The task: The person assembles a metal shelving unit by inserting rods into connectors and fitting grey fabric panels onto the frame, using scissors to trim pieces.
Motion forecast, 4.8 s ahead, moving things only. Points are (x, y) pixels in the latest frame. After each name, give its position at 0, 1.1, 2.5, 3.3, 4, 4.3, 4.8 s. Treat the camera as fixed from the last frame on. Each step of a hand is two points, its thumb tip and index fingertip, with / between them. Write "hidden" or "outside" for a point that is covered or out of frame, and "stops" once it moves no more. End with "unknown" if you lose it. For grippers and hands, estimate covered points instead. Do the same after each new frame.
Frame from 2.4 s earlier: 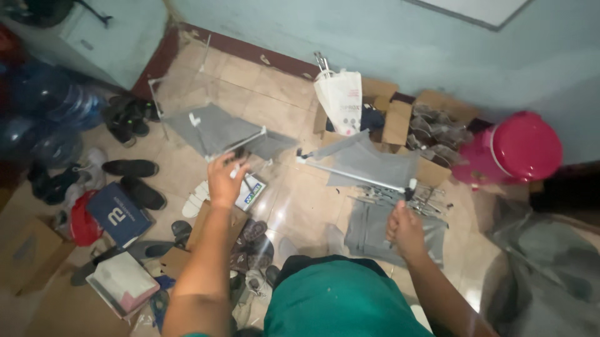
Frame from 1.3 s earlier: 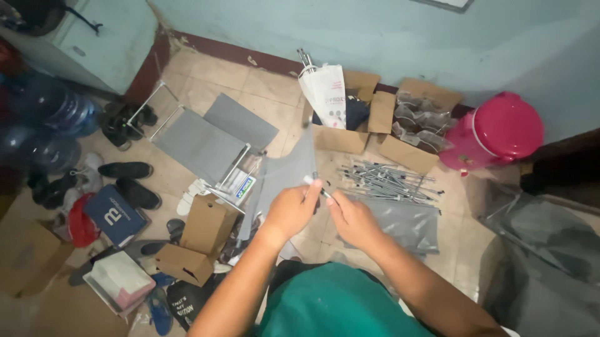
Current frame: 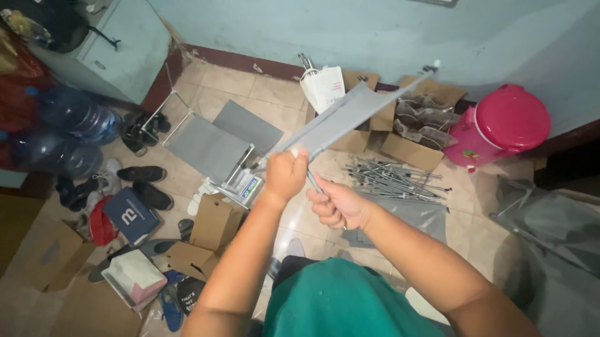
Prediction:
grey fabric shelf panel with rods: (339, 120) (325, 129) (243, 203) (187, 172) (135, 317) outside outside
left hand: (304, 151)/(303, 163) (251, 147)/(263, 162) (180, 270)/(198, 261) (177, 296)/(173, 289) (143, 336)/(131, 326) outside outside
right hand: (320, 171)/(321, 194) (327, 161)/(340, 140) (276, 172)/(263, 189) (220, 243)/(224, 247) (212, 254)/(189, 258) (202, 254)/(191, 254) (193, 255)/(184, 252)

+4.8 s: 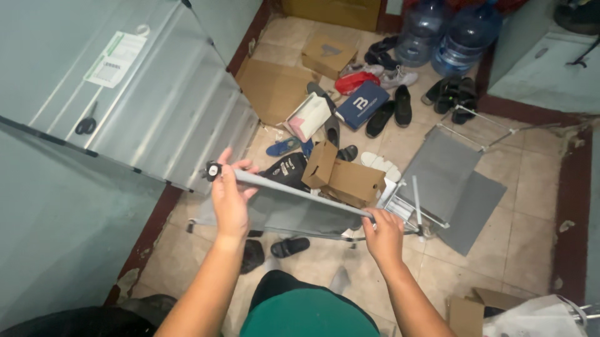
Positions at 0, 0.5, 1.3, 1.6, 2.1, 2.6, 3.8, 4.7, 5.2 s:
grey fabric shelf panel with rods: (295, 208) (291, 218) (225, 264) (206, 240) (194, 248) (256, 221) (446, 233) (401, 192) (405, 192)
black-handled scissors: (88, 121) (88, 121) (88, 121) (88, 121) (171, 154) (298, 227) (571, 299) (548, 276) (554, 282)
left hand: (231, 170)/(229, 155) (277, 226)/(262, 229) (206, 259)/(205, 250) (190, 253)/(184, 235) (202, 248)/(204, 229) (268, 230)/(272, 213) (458, 229)/(461, 231) (465, 224)/(463, 226) (473, 225)/(467, 227)
right hand: (364, 220)/(367, 211) (335, 208)/(330, 200) (251, 314)/(247, 307) (213, 141)/(225, 138) (246, 142)/(247, 138) (351, 213)/(347, 210) (462, 311)/(490, 313) (456, 294)/(481, 298) (458, 298)/(481, 306)

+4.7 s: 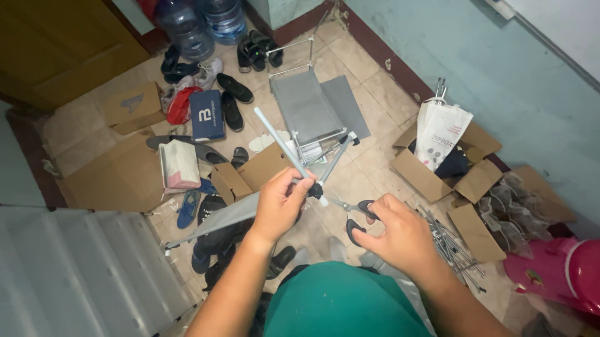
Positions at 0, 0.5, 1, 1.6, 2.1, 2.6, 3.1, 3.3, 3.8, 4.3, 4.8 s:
grey fabric shelf panel with rods: (251, 208) (254, 204) (254, 207) (253, 209) (250, 203) (250, 206) (252, 193) (250, 193) (249, 188) (247, 201) (246, 200)
left hand: (311, 182)/(313, 182) (317, 177)/(316, 180) (317, 179)/(316, 181) (319, 179)/(314, 185) (322, 190)/(323, 187) (315, 187)/(319, 180) (314, 189)/(317, 185) (318, 194)/(323, 187) (319, 203)/(324, 197) (310, 189)/(316, 184) (310, 188)/(314, 186)
right hand: (354, 231)/(368, 216) (358, 232)/(373, 221) (356, 236)/(372, 226) (355, 235)/(368, 228) (365, 236)/(378, 224) (351, 241)/(362, 248) (349, 242)/(357, 221) (357, 238)/(365, 215) (365, 237)/(372, 217) (360, 237)/(367, 223) (357, 233)/(366, 213)

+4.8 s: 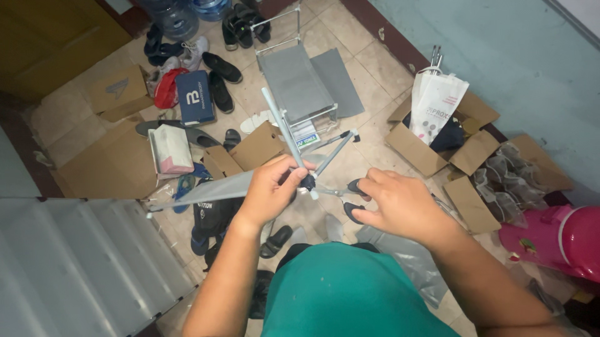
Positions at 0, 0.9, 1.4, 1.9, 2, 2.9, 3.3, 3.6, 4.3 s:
grey fabric shelf panel with rods: (240, 185) (241, 184) (280, 189) (303, 179) (303, 179) (262, 171) (257, 166) (262, 186) (289, 223)
black-handled scissors: (346, 197) (353, 197) (348, 207) (345, 206) (342, 209) (345, 196) (351, 204) (382, 178) (370, 144)
left hand: (305, 171)/(310, 168) (311, 177)/(316, 173) (305, 169)/(312, 167) (299, 179)/(310, 165) (302, 183)/(312, 167) (311, 173)/(311, 164) (313, 177)/(314, 166) (322, 177)/(325, 154) (340, 191)/(345, 183)
right hand: (355, 214)/(364, 194) (364, 214)/(373, 197) (351, 211)/(364, 235) (344, 228)/(359, 218) (347, 230)/(354, 211) (349, 216)/(358, 202) (355, 213)/(364, 231) (372, 185)/(363, 180) (368, 147)/(352, 159)

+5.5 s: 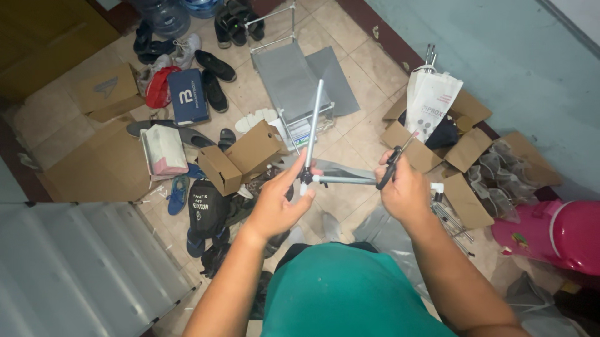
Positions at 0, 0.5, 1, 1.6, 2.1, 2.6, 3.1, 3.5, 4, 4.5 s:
grey fabric shelf panel with rods: (333, 174) (321, 168) (318, 190) (308, 153) (288, 171) (283, 149) (286, 138) (285, 139) (277, 140) (275, 142)
black-handled scissors: (395, 159) (402, 156) (370, 171) (351, 167) (341, 186) (332, 182) (329, 194) (334, 200) stops
left hand: (311, 195)/(305, 149) (320, 204)/(316, 150) (308, 188)/(306, 153) (306, 161)/(299, 138) (278, 138)/(293, 139) (287, 163)/(306, 158) (297, 170)/(316, 168) (302, 177)/(323, 173) (303, 174)/(318, 173) (303, 174)/(314, 179)
right hand: (378, 168)/(384, 160) (387, 165)/(383, 165) (356, 183)/(362, 173) (341, 175)/(343, 174) (327, 197)/(340, 169) (333, 201)/(343, 181) (327, 212)/(337, 214) (331, 217)/(337, 218) (334, 213)/(337, 217) (331, 215)/(333, 221)

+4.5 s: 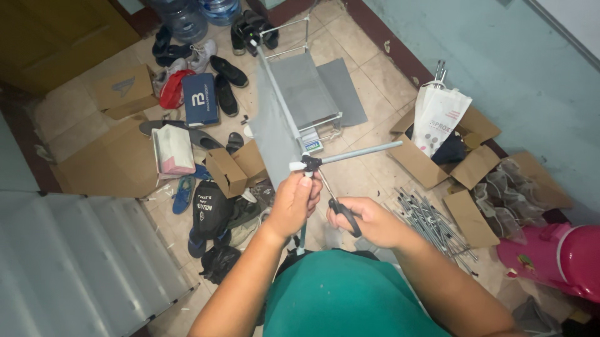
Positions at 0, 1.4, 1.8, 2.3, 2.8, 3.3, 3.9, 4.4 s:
grey fabric shelf panel with rods: (281, 145) (299, 146) (306, 146) (294, 152) (300, 162) (306, 170) (297, 170) (296, 176)
black-handled scissors: (337, 205) (349, 199) (337, 199) (401, 168) (325, 186) (316, 185) (315, 186) (318, 191)
left hand: (307, 178)/(318, 183) (305, 180)/(309, 183) (308, 173)/(313, 176) (296, 171)/(305, 177) (333, 195)/(335, 181) (325, 191)/(328, 175) (323, 192)/(325, 183) (321, 200)/(323, 186)
right hand: (333, 220)/(335, 226) (360, 198)/(364, 225) (341, 205)/(345, 227) (401, 176)/(390, 191) (325, 204)/(335, 190) (326, 186)/(330, 171) (331, 168)/(333, 166) (331, 167)/(328, 174)

